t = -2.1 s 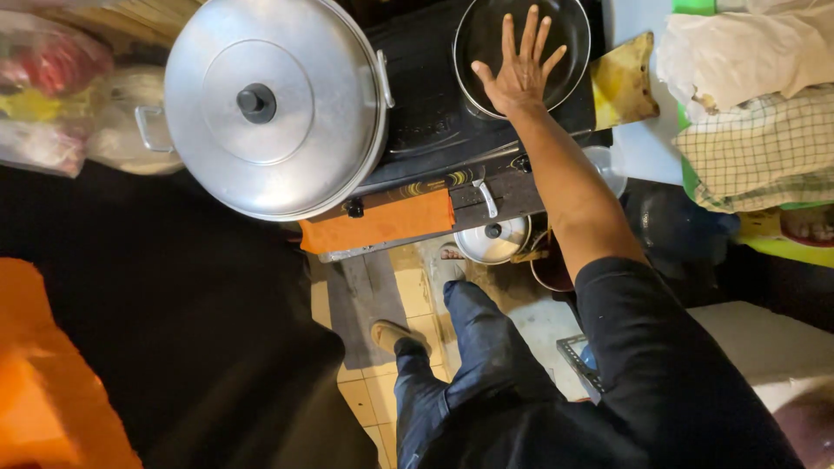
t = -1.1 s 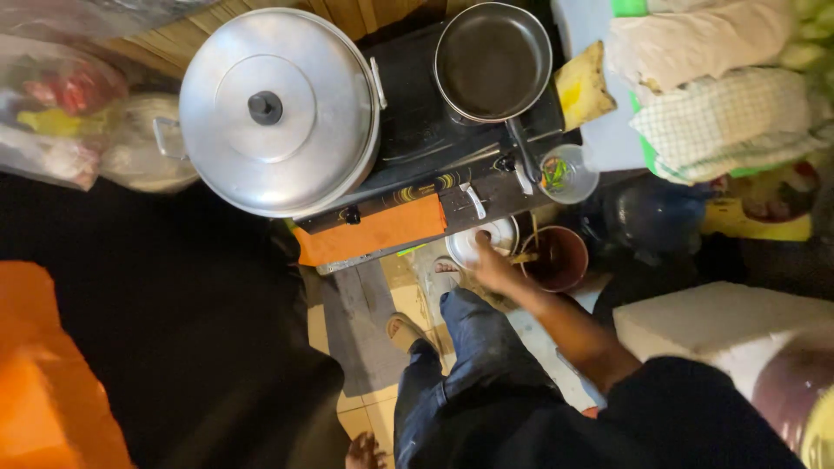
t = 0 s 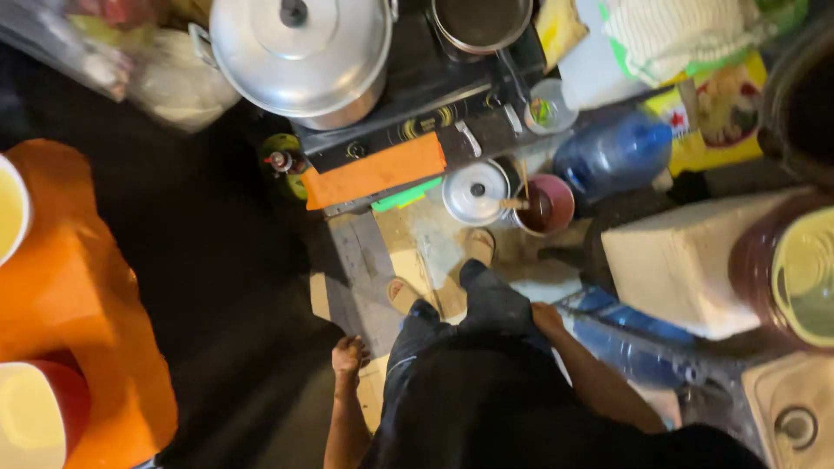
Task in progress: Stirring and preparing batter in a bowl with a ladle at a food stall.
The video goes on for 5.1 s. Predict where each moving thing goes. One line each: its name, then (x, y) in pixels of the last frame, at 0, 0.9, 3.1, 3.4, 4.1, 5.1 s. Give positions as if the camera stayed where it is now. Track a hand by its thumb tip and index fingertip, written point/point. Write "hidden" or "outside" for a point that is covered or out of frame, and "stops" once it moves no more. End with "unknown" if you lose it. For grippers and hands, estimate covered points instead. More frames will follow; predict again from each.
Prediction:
green tray covered with cloths: (678, 35) (678, 35) hidden hidden outside outside
left hand: (360, 332)/(360, 331) (360, 299)/(361, 301) (446, 284)/(440, 279) (501, 178)/(501, 169) outside outside
right hand: (524, 307)/(524, 306) (579, 173)/(572, 176) unknown

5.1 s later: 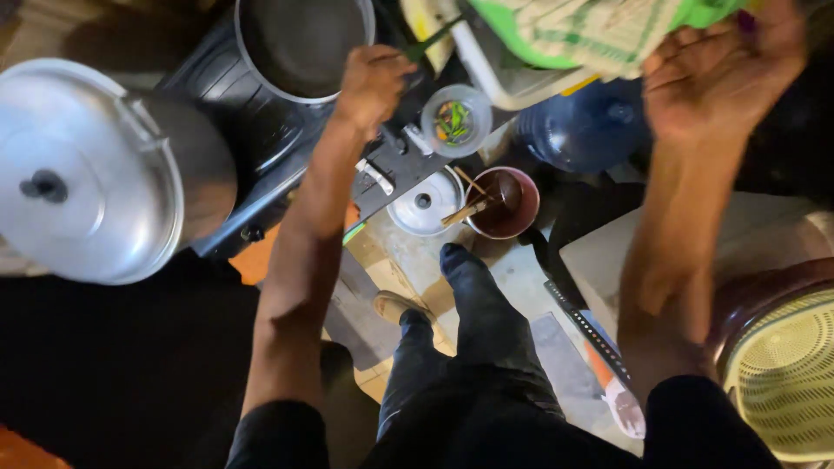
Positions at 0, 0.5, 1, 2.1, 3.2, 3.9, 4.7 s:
steel ladle: (437, 36) (480, 140) (406, 321) outside outside outside outside
green tray covered with cloths: (599, 31) (563, 76) (579, 31) outside hidden hidden hidden
left hand: (400, 57)/(402, 62) (422, 189)/(434, 198) (370, 360)/(380, 362) outside outside outside outside
right hand: (790, 2)/(729, 44) (762, 19)/(695, 25) (653, 75)/(654, 35) (372, 365)/(371, 350) (308, 343)/(305, 339) (271, 435)/(277, 440) outside

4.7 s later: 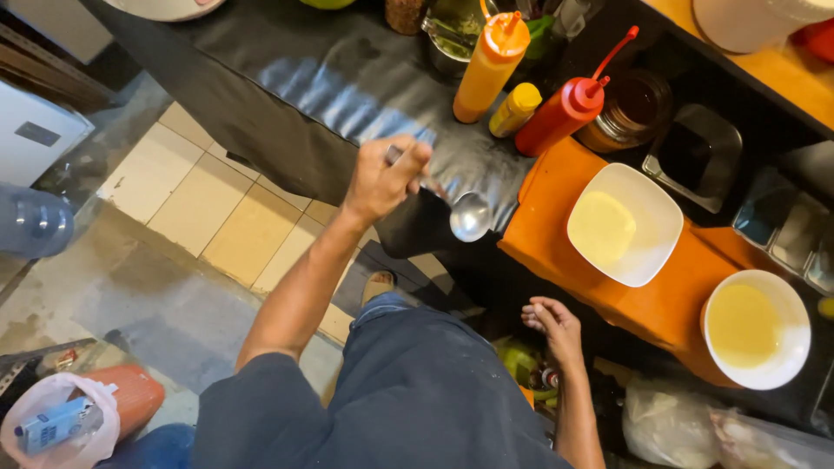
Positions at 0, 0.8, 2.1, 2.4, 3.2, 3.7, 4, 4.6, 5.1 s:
steel ladle: (447, 198) (467, 230) (527, 215) (537, 212) (540, 221) (530, 218) (517, 200) (500, 207) (472, 205)
left hand: (424, 147)/(418, 174) (390, 169)/(413, 199) (458, 180)/(473, 198) (496, 215)/(493, 210) (490, 219)/(491, 216) (502, 249)/(491, 227) (455, 207)/(461, 196) (403, 121)/(429, 160) (374, 143)/(403, 172)
right hand: (537, 305)/(531, 300) (458, 316)/(457, 323) (637, 286)/(626, 270) (637, 294)/(614, 271) (562, 295)/(593, 273) (520, 258)/(536, 248) (559, 262)/(580, 252) (557, 251)/(577, 214) (494, 286)/(492, 265)

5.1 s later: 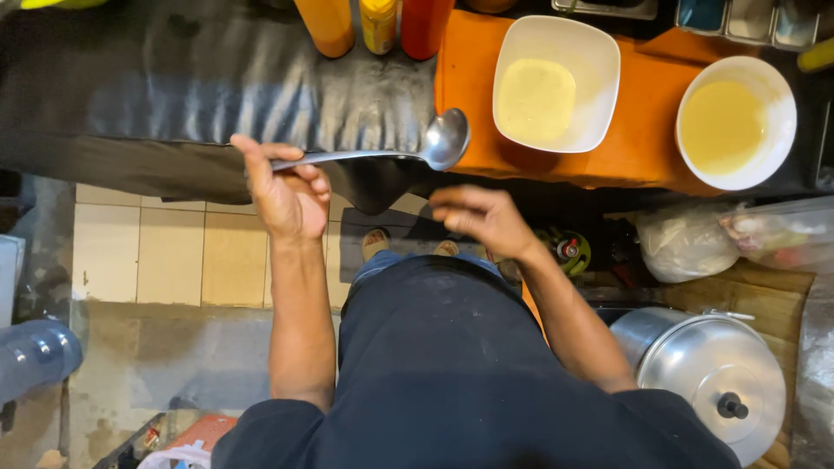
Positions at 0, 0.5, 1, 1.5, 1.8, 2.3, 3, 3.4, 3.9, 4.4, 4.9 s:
steel ladle: (380, 154) (384, 138) (375, 152) (375, 155) (365, 171) (349, 176) (346, 183) (356, 189) (409, 210) (414, 222) (441, 218)
left hand: (233, 146)/(288, 158) (291, 151)/(325, 153) (268, 159)/(309, 164) (268, 164)/(311, 167) (252, 168)/(299, 178) (258, 163)/(298, 179) (267, 161)/(303, 181) (277, 158)/(305, 182) (360, 160)/(373, 187) (360, 189)/(377, 210) (384, 194)/(401, 211)
right hand: (448, 222)/(437, 199) (494, 289)/(489, 274) (526, 227)/(525, 213) (576, 156)/(575, 135) (568, 142)/(569, 121) (567, 146)/(567, 126) (565, 147)/(565, 128) (511, 206)/(516, 197) (447, 330)/(473, 318) (486, 302)/(483, 292) (507, 238)/(512, 239)

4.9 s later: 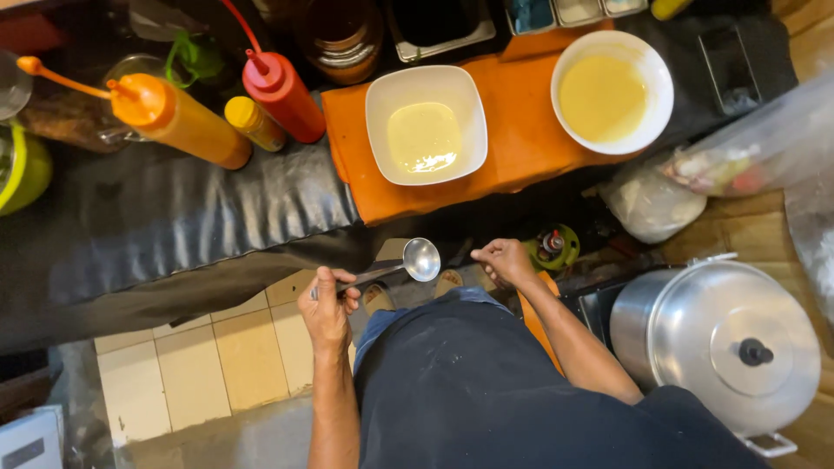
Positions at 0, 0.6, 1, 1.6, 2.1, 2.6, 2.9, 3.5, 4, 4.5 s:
steel ladle: (384, 271) (394, 269) (400, 266) (374, 268) (336, 312) (392, 275) (484, 235) (552, 210) (515, 230) (438, 253)
square red and white batter bowl: (426, 124) (426, 124) (426, 124) (426, 124) (424, 133) (513, 202) (628, 257) (770, 209) (777, 127) (717, 96)
round white batter bowl: (611, 92) (611, 92) (611, 92) (611, 92) (611, 92) (611, 92) (611, 92) (620, 111) (575, 123) (482, 146)
left hand: (320, 270)/(347, 278) (335, 262)/(359, 272) (336, 264)/(360, 272) (299, 271)/(338, 275) (303, 253)/(320, 275) (417, 204)/(416, 208) (536, 169)/(529, 181) (570, 146)/(570, 137) (520, 168)/(518, 166) (433, 194)/(433, 194)
right hand: (474, 259)/(480, 258) (582, 186)/(577, 179) (588, 176)/(574, 170) (484, 167)/(482, 151) (467, 170)/(471, 147) (560, 247)/(558, 221) (649, 320)/(650, 288) (758, 281)/(755, 250) (771, 186)/(767, 156) (734, 128)/(727, 107)

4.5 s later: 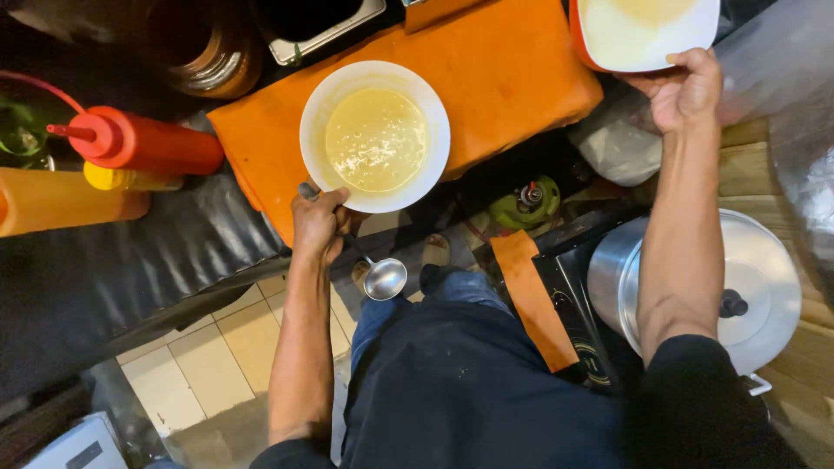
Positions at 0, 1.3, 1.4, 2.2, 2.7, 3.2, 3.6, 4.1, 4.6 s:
steel ladle: (361, 253) (243, 327) (228, 344) (260, 333) (268, 323) (268, 273) (264, 280) (222, 338) (206, 284)
square red and white batter bowl: (645, 23) (526, 87) stops
left hand: (345, 190)/(345, 190) (224, 280)/(202, 230) (211, 298)/(185, 248) (308, 280)/(287, 262) (314, 259)/(291, 255) (321, 220)/(302, 218) (306, 227)/(298, 224) (186, 321)/(209, 328) (97, 354)/(159, 316)
right hand: (678, 52)/(672, 25) (400, 252)/(395, 235) (391, 259)/(385, 241) (364, 271)/(367, 284) (384, 266)/(408, 278) (360, 251)/(346, 214) (355, 246)/(338, 202) (391, 270)/(398, 263) (402, 295)/(414, 293)

